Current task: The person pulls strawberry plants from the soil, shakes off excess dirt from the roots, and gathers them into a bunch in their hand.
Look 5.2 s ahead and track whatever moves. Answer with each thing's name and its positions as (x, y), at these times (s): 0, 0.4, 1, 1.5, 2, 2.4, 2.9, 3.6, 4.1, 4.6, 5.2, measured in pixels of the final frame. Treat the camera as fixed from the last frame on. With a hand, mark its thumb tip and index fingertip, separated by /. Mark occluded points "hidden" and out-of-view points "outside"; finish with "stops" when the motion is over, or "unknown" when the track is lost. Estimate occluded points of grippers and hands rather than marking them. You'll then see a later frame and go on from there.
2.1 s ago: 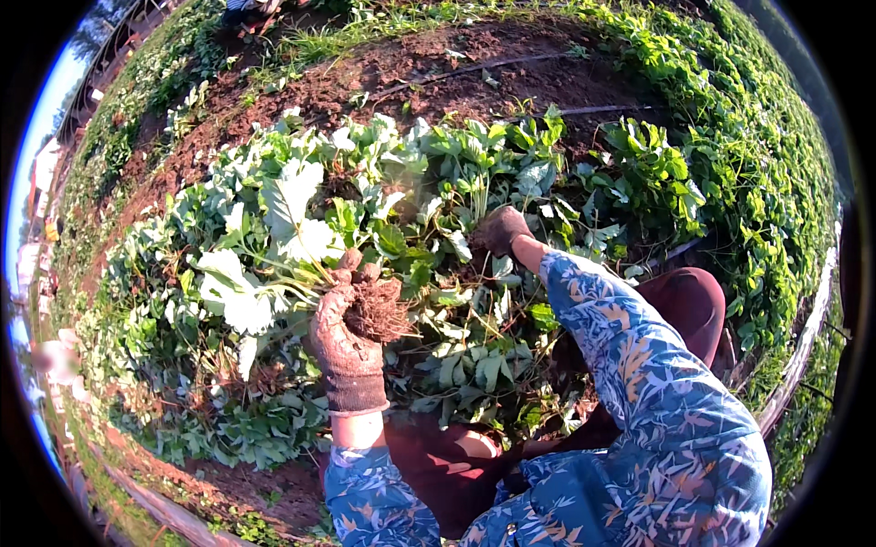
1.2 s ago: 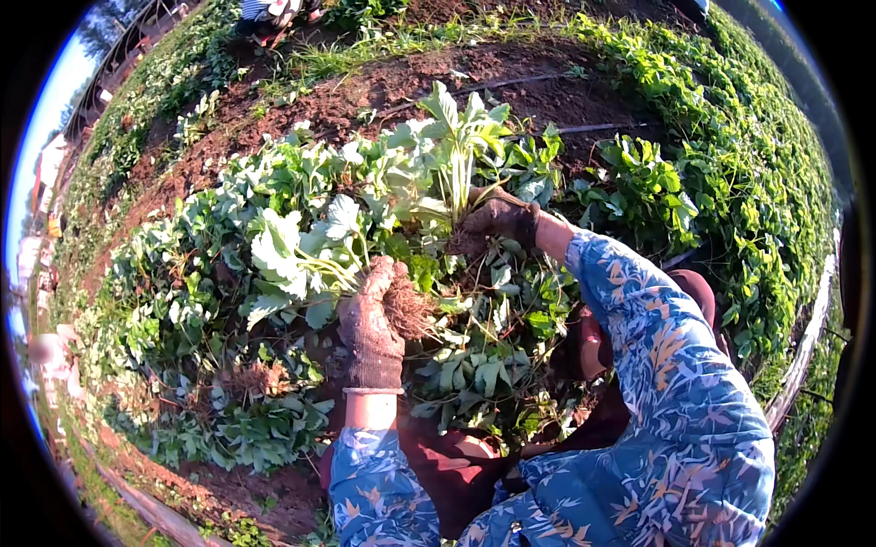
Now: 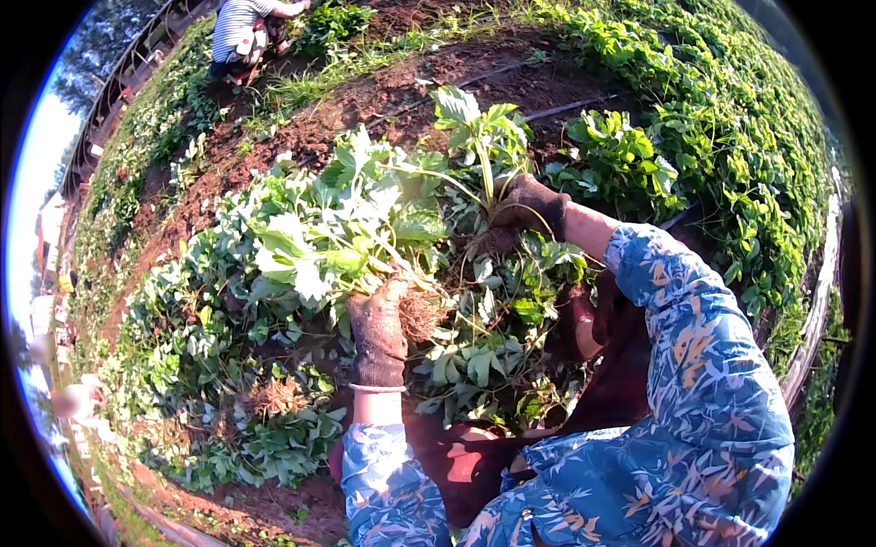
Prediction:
bunch of strawberry plants: (349, 269) (342, 271) (332, 285) (347, 291) (330, 305) (338, 295) (371, 261) (360, 255) (356, 260) (328, 269) (332, 266)
long-stemmed strawberry plant: (479, 171) (425, 178) (365, 240) (381, 206) (323, 239) (320, 249) hidden hidden hidden hidden hidden
left hand: (396, 282)/(397, 273) (400, 271)/(391, 258) (377, 268)/(382, 260) (395, 288)/(398, 275) (369, 288)/(377, 282) (397, 288)/(381, 274) (419, 288)/(422, 279) (413, 286)/(409, 283) (415, 293)/(405, 278) (384, 281)/(394, 273) (368, 279)/(375, 272)
right hand: (491, 224)/(488, 219) (477, 240)/(477, 234) (459, 216)/(459, 235) (448, 255)/(449, 239) (435, 255)/(441, 244) (435, 269)/(423, 259) (451, 278)/(439, 270) (455, 247)/(457, 247) (414, 262)/(411, 258) (450, 186)/(454, 168) (478, 310)/(465, 303)

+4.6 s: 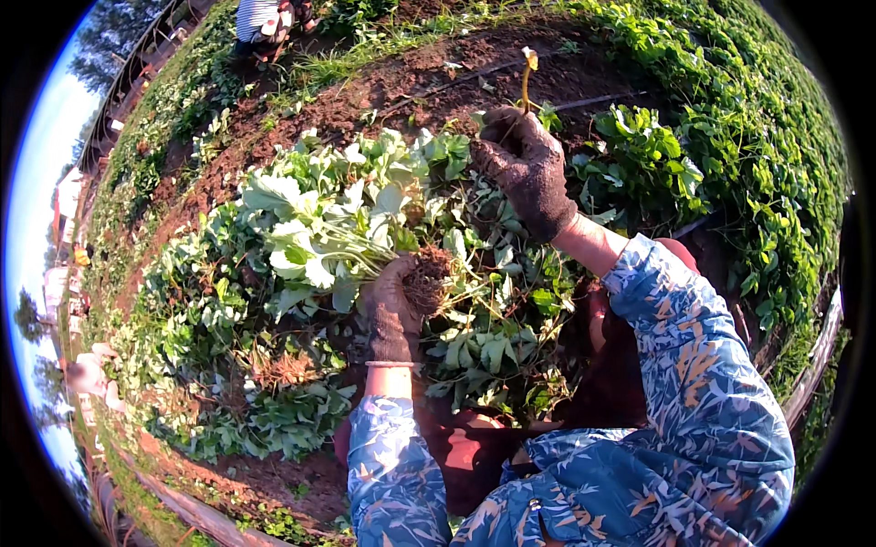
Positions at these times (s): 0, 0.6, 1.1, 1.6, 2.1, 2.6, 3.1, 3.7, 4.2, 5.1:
bunch of strawberry plants: (349, 246) (353, 243) (265, 291) (302, 273) (319, 264) (322, 271) (307, 282) (301, 286) (316, 289) (338, 277)
leafy strawberry plant: hidden (390, 168) (390, 168) (390, 168) (409, 176) (467, 200) (449, 197) (445, 218) (445, 218) hidden
small strawberry plant: hidden hidden hidden hidden hidden hidden hidden (485, 275) (489, 268) (442, 168)
left hand: (405, 261)/(415, 254) (389, 258)/(396, 251) (299, 274)/(310, 265) (325, 277)/(346, 278) (346, 265)/(360, 269) (351, 271)/(366, 276) (341, 279)/(355, 282) (331, 279)/(345, 269) (351, 284)/(360, 276) (376, 272)/(381, 271)
right hand: (477, 170)/(481, 152) (497, 296)/(484, 289) (441, 207)/(439, 205) (412, 198)/(409, 193) (434, 207)/(434, 202) (447, 169)/(436, 164) (467, 191)/(461, 185) (508, 221)/(508, 214) (486, 300)/(504, 301) (476, 207)/(480, 208)

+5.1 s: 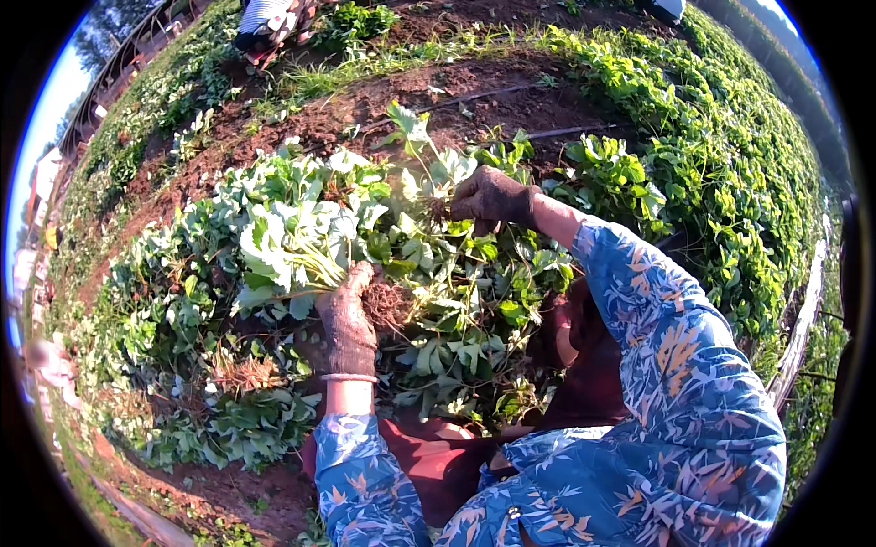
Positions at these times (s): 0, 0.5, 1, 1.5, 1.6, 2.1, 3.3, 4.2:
bunch of strawberry plants: (322, 267) (374, 258) (376, 250) (352, 259) (353, 256) (363, 251) (380, 265) (372, 273)
small strawberry plant: (431, 171) (424, 212) (418, 218) (439, 214) (439, 214) (441, 212) (427, 226) hidden
left hand: (359, 264)/(364, 265) (422, 276)/(424, 270) (417, 276)/(415, 265) (392, 282)/(402, 276) (399, 279)/(412, 273) (409, 266)/(408, 257) (417, 300)/(420, 292) (388, 300)/(397, 283)
right hand: (458, 210)/(460, 213) (446, 270)/(445, 260) (449, 270)/(449, 266) (435, 253)/(427, 249) (432, 253)/(430, 250) (433, 254)/(435, 259) (437, 267)/(440, 272) (440, 286)/(425, 278)

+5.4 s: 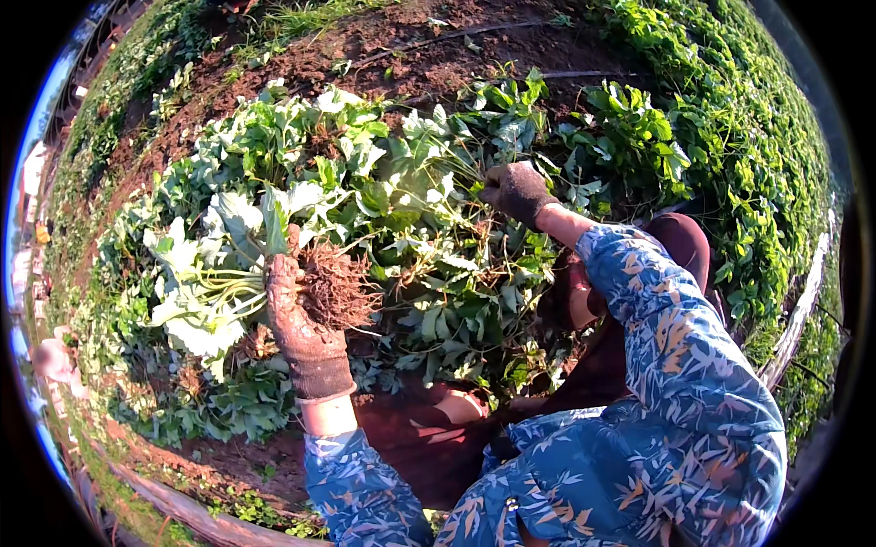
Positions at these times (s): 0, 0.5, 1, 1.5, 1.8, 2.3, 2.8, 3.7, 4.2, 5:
bunch of strawberry plants: (253, 283) (275, 260) (329, 246) (393, 222) (369, 224) (362, 225) (375, 227) (393, 233) (382, 241) (276, 236)
small strawberry plant: (472, 232) (454, 220) (494, 185) (459, 166) hidden hidden hidden hidden hidden hidden
left hand: (277, 263)/(293, 230) (310, 252)/(323, 244) (382, 250)/(386, 241) (438, 255)/(437, 241) (410, 251)/(424, 243) (405, 252)/(412, 246) (410, 269)/(421, 262) (419, 271)/(431, 262) (408, 271)/(413, 260) (306, 242)/(306, 222)
right hand: (482, 196)/(490, 191) (456, 241)/(460, 233) (475, 236)/(470, 232) (473, 232)/(471, 222) (515, 196)/(524, 176) (449, 274)/(446, 270) (497, 226)/(493, 221) (464, 268)/(456, 251) (476, 249)/(482, 249) (466, 207)/(470, 210)

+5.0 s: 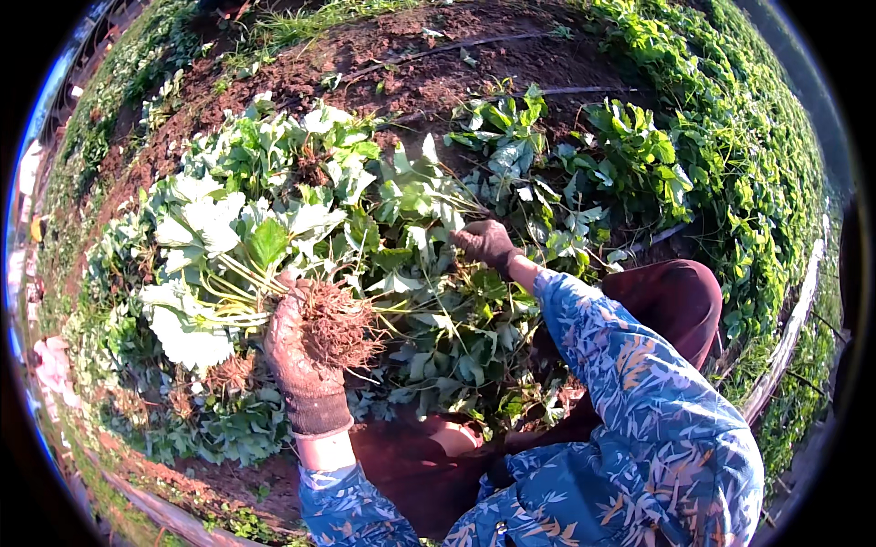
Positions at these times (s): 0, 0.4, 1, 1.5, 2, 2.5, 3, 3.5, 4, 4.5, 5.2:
bunch of strawberry plants: (257, 287) (250, 288) (303, 277) (311, 285) (326, 276) (329, 288) (346, 250) (284, 326) (170, 373) (151, 348) (149, 328)
leafy strawberry plant: (427, 185) (428, 189) (382, 162) (306, 259) (366, 217) (359, 257) hidden hidden hidden hidden hidden
left hand: (290, 296)/(290, 270) (291, 299)/(299, 277) (353, 287)/(350, 266) (402, 280)/(412, 259) (407, 279)/(413, 270) (399, 302)/(403, 292) (399, 297)/(396, 278) (372, 342)/(367, 306) (229, 354)/(213, 320) (179, 349)/(176, 319) (150, 320)/(155, 314)
right hand: (461, 238)/(464, 239) (484, 219)/(485, 215) (459, 209)/(466, 190) (444, 293)/(427, 281) (439, 242)/(449, 234) (429, 299)/(425, 283) (428, 293)/(424, 278) (597, 197)/(593, 179) (414, 254)/(392, 230) (354, 288)/(354, 258) (350, 171)/(367, 178)

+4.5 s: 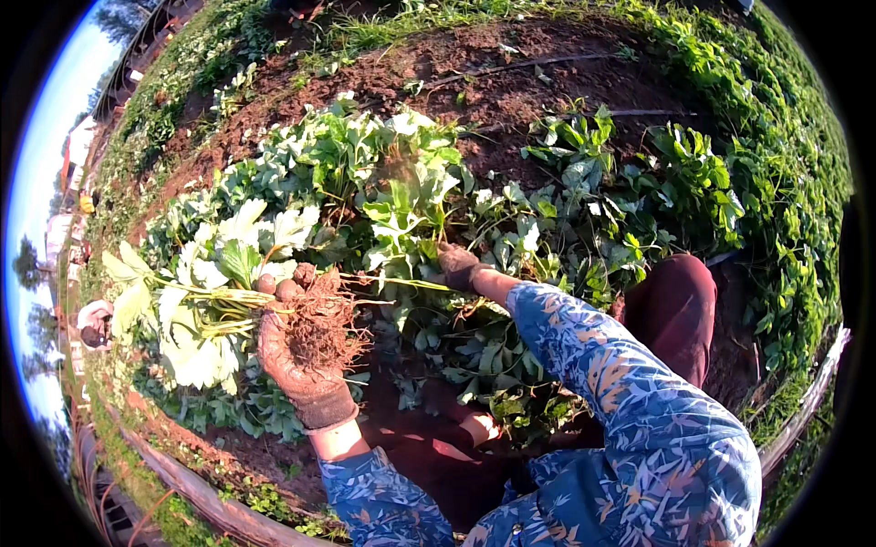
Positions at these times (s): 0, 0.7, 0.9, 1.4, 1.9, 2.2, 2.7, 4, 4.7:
bunch of strawberry plants: (239, 304) (236, 287) (241, 279) (247, 284) (268, 272) (282, 268) (300, 275) (403, 228) (413, 232)
leafy strawberry plant: (418, 161) (418, 161) (418, 161) (402, 159) (514, 170) (563, 201) (554, 194) (489, 194) hidden
left hand: (270, 308)/(270, 280) (237, 280)/(245, 275) (245, 279)/(252, 271) (262, 278)/(273, 275) (281, 270)/(292, 260) (303, 268)/(317, 255) (339, 268)/(359, 260) (495, 273)/(489, 256) (464, 276)/(470, 268)
right hand: (428, 282)/(431, 254) (434, 173)/(449, 182) (402, 268)/(410, 249) (408, 184)/(419, 178) (534, 206)/(532, 201) (569, 228)/(572, 227) (553, 203)/(558, 210) (523, 271)/(521, 267) (548, 287)/(539, 286)

